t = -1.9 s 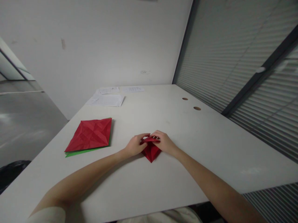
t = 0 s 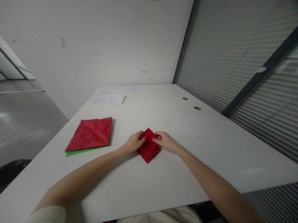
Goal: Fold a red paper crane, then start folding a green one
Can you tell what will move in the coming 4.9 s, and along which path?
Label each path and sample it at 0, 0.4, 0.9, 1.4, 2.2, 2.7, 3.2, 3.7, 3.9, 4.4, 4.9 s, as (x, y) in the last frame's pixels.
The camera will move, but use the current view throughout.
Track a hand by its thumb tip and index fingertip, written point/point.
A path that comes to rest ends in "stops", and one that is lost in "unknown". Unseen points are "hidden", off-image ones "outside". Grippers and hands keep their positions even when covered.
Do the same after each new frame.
folded red origami paper: (149, 146) (149, 146) (148, 145) (145, 141) (150, 149) (151, 150) (149, 151) (147, 151) (147, 152) stops
right hand: (153, 140)/(152, 139) (154, 143)/(153, 140) (153, 136)/(155, 139) (146, 155)/(146, 151) (153, 138)/(154, 138) (153, 142)/(153, 141) (151, 141)/(153, 141) (149, 138)/(150, 141) (149, 138)/(150, 142) (147, 142)/(147, 140) (147, 145)/(146, 143)

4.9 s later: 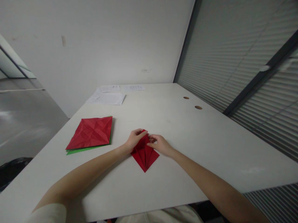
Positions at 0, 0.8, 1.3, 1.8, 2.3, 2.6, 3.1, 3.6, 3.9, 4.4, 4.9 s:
folded red origami paper: (145, 152) (145, 149) (145, 140) (151, 137) (152, 138) (153, 137) (154, 135) (155, 135) (155, 135) (155, 135) (149, 137)
left hand: (147, 132)/(147, 133) (144, 131)/(142, 132) (138, 126)/(135, 128) (145, 137)/(144, 135) (146, 144)/(147, 144) (144, 136)/(144, 136) (143, 136)/(141, 134) (141, 136)/(142, 135) (139, 137)/(141, 137) (142, 136)/(144, 135) (149, 143)/(149, 133)
right hand: (147, 144)/(147, 142) (150, 145)/(149, 146) (150, 146)/(147, 144) (156, 137)/(155, 139) (156, 137)/(156, 139) (158, 135)/(158, 138) (159, 133)/(162, 135) (160, 133)/(163, 135) (161, 133)/(165, 134) (160, 134)/(164, 135) (156, 134)/(160, 132)

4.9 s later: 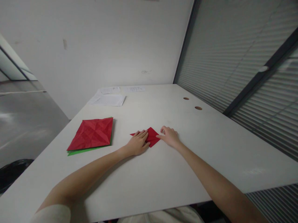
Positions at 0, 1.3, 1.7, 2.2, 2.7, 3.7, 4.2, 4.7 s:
folded red origami paper: (150, 137) (151, 139) (150, 142) (151, 145) (151, 132) (148, 136) (148, 134) (151, 135)
left hand: (150, 143)/(150, 134) (146, 139)/(149, 137) (146, 144)/(146, 131) (147, 142)/(147, 130) (146, 133)/(148, 133) (143, 138)/(149, 138) (147, 141)/(147, 142) (145, 151)/(151, 149)
right hand: (157, 135)/(161, 133) (157, 137)/(158, 134) (156, 139)/(155, 133) (156, 140)/(155, 135) (157, 134)/(158, 134) (155, 145)/(149, 140) (159, 142)/(150, 139) (158, 136)/(158, 136)

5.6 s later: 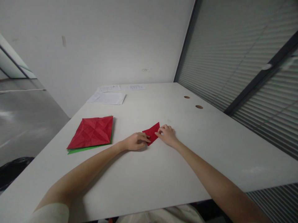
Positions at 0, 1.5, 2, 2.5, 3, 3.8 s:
folded red origami paper: (151, 134) (151, 133) (151, 133) (154, 135) (156, 137) (157, 140)
left hand: (144, 144)/(151, 144) (147, 148)/(152, 146) (149, 148)/(152, 147) (150, 146)/(154, 142) (152, 152)/(154, 140) (151, 151)/(153, 142)

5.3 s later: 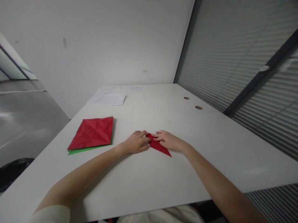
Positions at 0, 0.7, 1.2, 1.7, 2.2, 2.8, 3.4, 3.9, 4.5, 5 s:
left hand: (149, 147)/(151, 141) (146, 149)/(151, 142) (146, 150)/(152, 139) (147, 146)/(154, 140) (149, 148)/(155, 142) (150, 145)/(154, 141) (149, 140)/(151, 140) (146, 139)/(153, 131) (146, 138)/(152, 134) (147, 141)/(152, 141)
right hand: (160, 141)/(151, 142) (158, 141)/(148, 139) (163, 143)/(151, 141) (155, 144)/(154, 147) (154, 147)/(152, 143) (155, 145)/(154, 144) (153, 138)/(154, 140) (151, 136)/(155, 139) stops

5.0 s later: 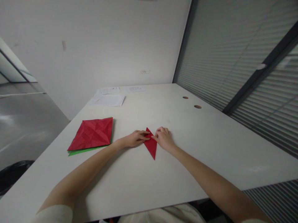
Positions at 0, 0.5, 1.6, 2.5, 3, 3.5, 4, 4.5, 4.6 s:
folded red origami paper: (150, 143) (149, 135) (149, 136) (148, 140) (149, 144) stops
left hand: (146, 141)/(151, 141) (150, 150)/(151, 138) (149, 142)/(152, 140) (147, 143)/(149, 141) (145, 138)/(149, 135) (147, 143)/(149, 140) (144, 145)/(147, 142) (146, 151)/(151, 141) (146, 150)/(151, 141)
right hand: (152, 135)/(156, 138) (156, 138)/(147, 134) (152, 138)/(147, 133) (153, 142)/(152, 145) (151, 138)/(147, 136) (149, 139)/(150, 140) (154, 143)/(154, 142) (154, 152)/(152, 150) (153, 149)/(153, 151)

